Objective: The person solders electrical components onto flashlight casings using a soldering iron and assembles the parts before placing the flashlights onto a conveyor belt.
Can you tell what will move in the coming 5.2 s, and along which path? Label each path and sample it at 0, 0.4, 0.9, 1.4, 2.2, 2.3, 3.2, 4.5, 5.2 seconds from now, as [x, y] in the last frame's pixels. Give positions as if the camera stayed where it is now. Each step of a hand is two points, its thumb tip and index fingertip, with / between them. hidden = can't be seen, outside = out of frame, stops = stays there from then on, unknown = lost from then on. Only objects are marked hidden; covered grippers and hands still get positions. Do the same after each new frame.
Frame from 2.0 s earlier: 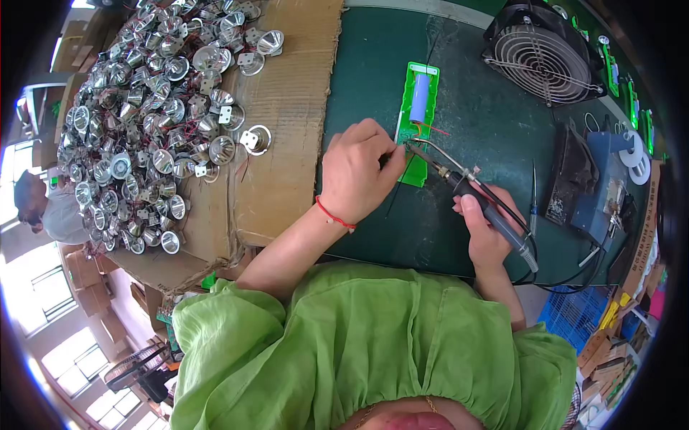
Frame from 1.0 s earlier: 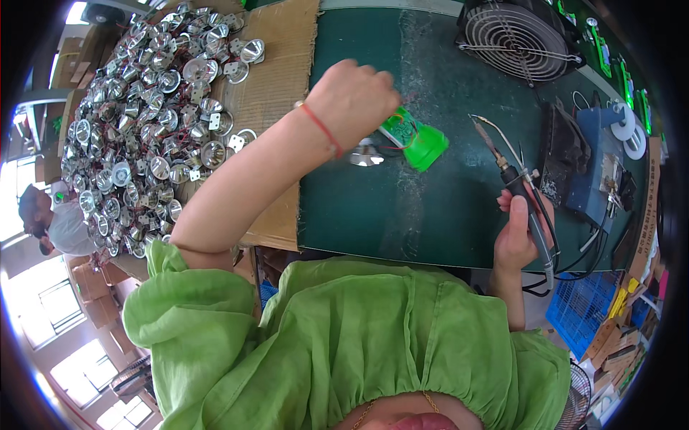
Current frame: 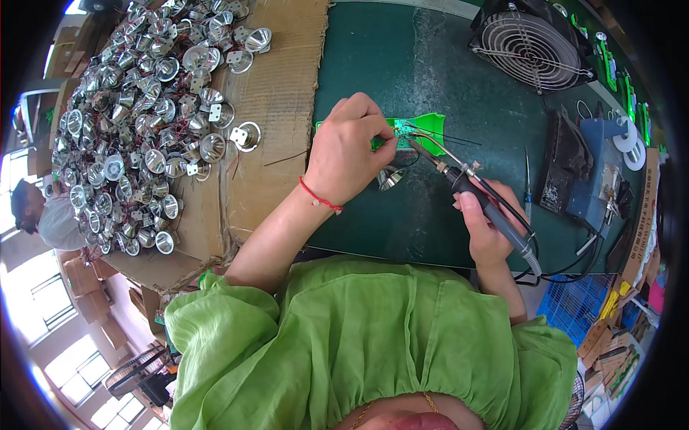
soldering iron: [469, 190] [471, 190] [497, 188] [511, 169] [500, 170] [502, 171] [500, 178] stops
green flashlight casing: [388, 134] [388, 134] [388, 134] [375, 132] outside stops
green flashlight casing: hidden hidden hidden hidden outside [356, 38] [380, 129] stops
silver reflector with wires: [389, 177] [389, 177] [389, 177] [386, 174] outside stops
left hand: [388, 141]/[386, 137] [389, 144]/[387, 142] [390, 142]/[386, 139] [336, 153]/[343, 115] [346, 21]/outside [367, 92]/[334, 43] outside outside outside
right hand: [464, 197]/[475, 180] [467, 195]/[475, 180] [496, 194]/[504, 177] [513, 175]/[518, 162] [500, 177]/[509, 165] [501, 177]/[508, 166] [491, 179]/[498, 168] stops

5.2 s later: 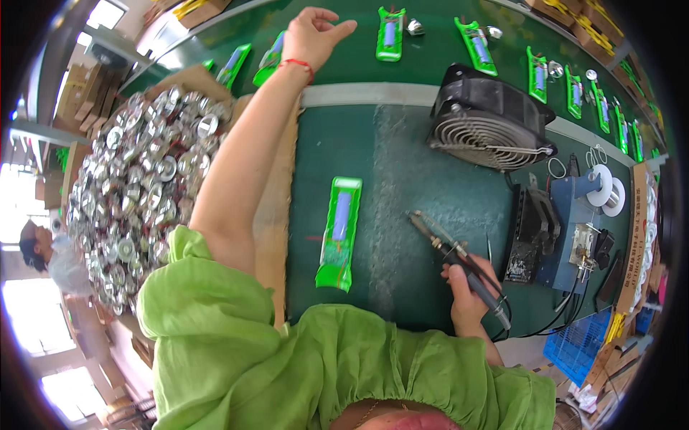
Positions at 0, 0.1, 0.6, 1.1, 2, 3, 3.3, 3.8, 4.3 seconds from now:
soldering iron: [461, 264] [464, 266] [468, 275] [438, 302] [411, 304] [418, 301] [416, 303] [415, 305] [408, 302]
silver reflector with wires: [239, 237] [239, 237] [239, 237] [287, 264] hidden hidden hidden hidden hidden
left hand: [354, 27]/[332, 21] [338, 63]/[315, 51] [329, 268]/[298, 228] [294, 259]/[289, 248] [333, 262]/[332, 264] [337, 267]/[333, 267] [328, 263]/[326, 260] [339, 270]/[334, 266] [344, 268]/[340, 265]
right hand: [453, 270]/[462, 255] [457, 269]/[468, 254] [463, 279]/[471, 264] [433, 305]/[442, 290] [403, 311]/[414, 295] [413, 307]/[424, 291] [412, 311]/[421, 295] [411, 313]/[419, 298] [404, 309]/[413, 294]

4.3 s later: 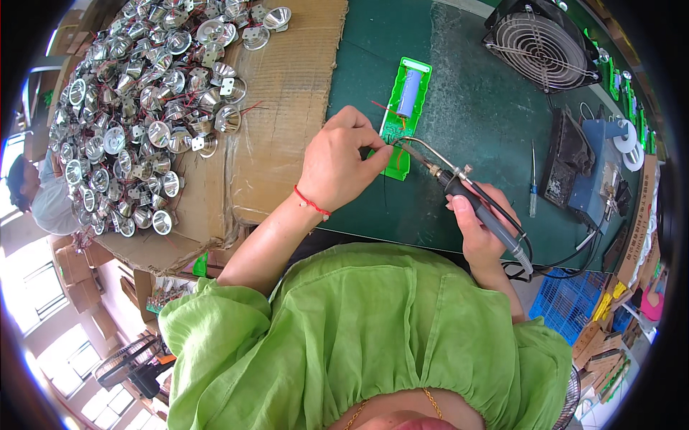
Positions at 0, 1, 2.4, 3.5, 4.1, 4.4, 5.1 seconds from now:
soldering iron: [461, 193] [492, 192] [490, 207] [503, 202] [518, 194] [527, 181] [517, 180]
green flashlight casing: [403, 117] [403, 117] [403, 117] [403, 117] [403, 117] [406, 137] outside
silver reflector with wires: hidden hidden [413, 185] [413, 185] [413, 185] [413, 183] outside
left hand: [386, 151]/[381, 147] [378, 148]/[368, 148] [417, 150]/[412, 144] [407, 144]/[406, 140] [406, 143]/[403, 139] [370, 137]/[375, 111] outside
right hand: [457, 201]/[466, 184] [487, 198]/[497, 182] [484, 217]/[497, 200] [495, 209]/[505, 195] [516, 201]/[524, 186] [528, 190]/[534, 178] [514, 183]/[520, 175]

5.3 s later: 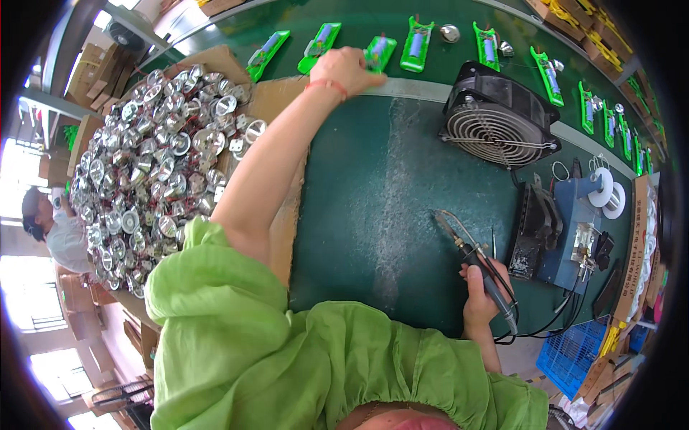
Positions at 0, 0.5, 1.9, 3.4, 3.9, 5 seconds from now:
soldering iron: [476, 264] [481, 262] [426, 282] [427, 277] [426, 274] [487, 272]
green flashlight casing: [376, 57] [376, 217] [376, 217] [376, 217] [376, 217] [364, 231]
silver reflector with wires: hidden hidden [337, 246] hidden hidden [403, 279]
left hand: [385, 87]/[360, 77] [263, 200]/[255, 187] [359, 240]/[354, 238] [359, 243]/[353, 244] [360, 244]/[353, 243] [361, 237]/[367, 214]
right hand: [471, 268]/[480, 257] [483, 268]/[487, 256] [420, 293]/[431, 278] [422, 284]/[433, 269] [421, 279]/[430, 265] [484, 283]/[495, 267]

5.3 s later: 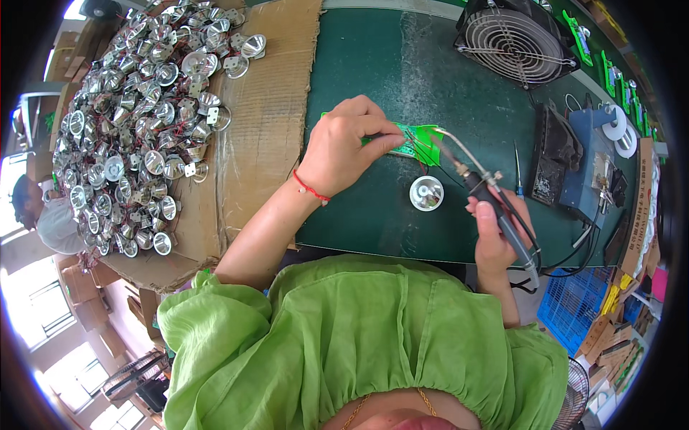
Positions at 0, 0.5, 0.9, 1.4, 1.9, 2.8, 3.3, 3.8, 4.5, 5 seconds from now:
soldering iron: [483, 195] [464, 196] [460, 196] [478, 195] [502, 183] [466, 192] [464, 190] [493, 192] [515, 194] [522, 193]
green flashlight casing: [385, 140] [385, 140] [385, 140] [385, 140] [389, 138] [389, 138] [389, 138] [389, 138] [374, 118] [363, 137]
silver reflector with wires: [426, 192] [426, 192] [426, 192] [426, 192] [426, 192] [426, 192] [426, 192] [426, 192] [429, 154] [444, 129]
left hand: [392, 138]/[396, 130] [384, 143]/[384, 137] [385, 143]/[383, 140] [385, 142]/[383, 139] [369, 141]/[381, 119] [388, 141]/[388, 135] [387, 141]/[387, 135] [386, 141]/[386, 135] [354, 136]/[367, 95] [337, 161]/[354, 117]
right hand: [479, 207]/[491, 188] [457, 202]/[469, 188] [456, 203]/[468, 187] [473, 203]/[484, 186] [498, 193]/[508, 177] [461, 201]/[472, 185] [464, 199]/[473, 184] [490, 201]/[499, 184] [517, 203]/[524, 189] [523, 200]/[530, 186]

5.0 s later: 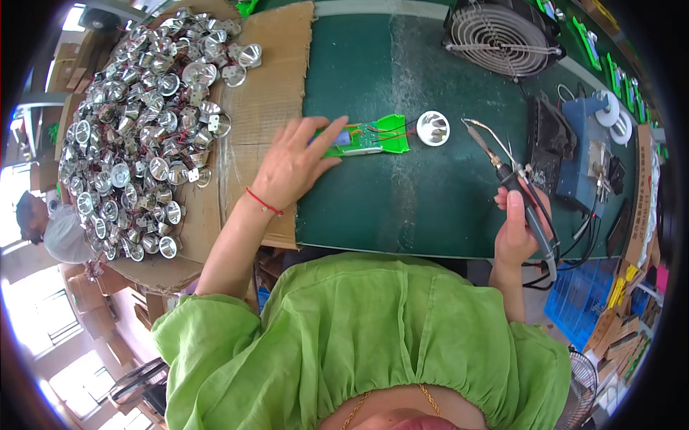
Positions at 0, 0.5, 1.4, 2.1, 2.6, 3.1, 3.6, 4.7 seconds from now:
soldering iron: [514, 186] [484, 190] [435, 186] [478, 184] [490, 186] [500, 191] stops
green flashlight casing: [356, 139] [355, 142] [355, 142] [355, 142] [352, 142] [332, 82] [307, 37] outside
green flashlight casing: hidden hidden hidden hidden hidden outside outside [393, 30]
silver reflector with wires: [433, 128] [425, 158] [425, 158] [425, 158] [425, 158] [396, 54] [376, 36] outside
left hand: [333, 163]/[347, 120] [356, 144]/[358, 136] unknown
right hand: [515, 193]/[521, 179] [482, 201]/[492, 182] [431, 192]/[438, 176] [477, 193]/[484, 175] [489, 193]/[498, 178] [499, 197]/[508, 183] [504, 196]/[513, 183] [496, 199]/[503, 187]

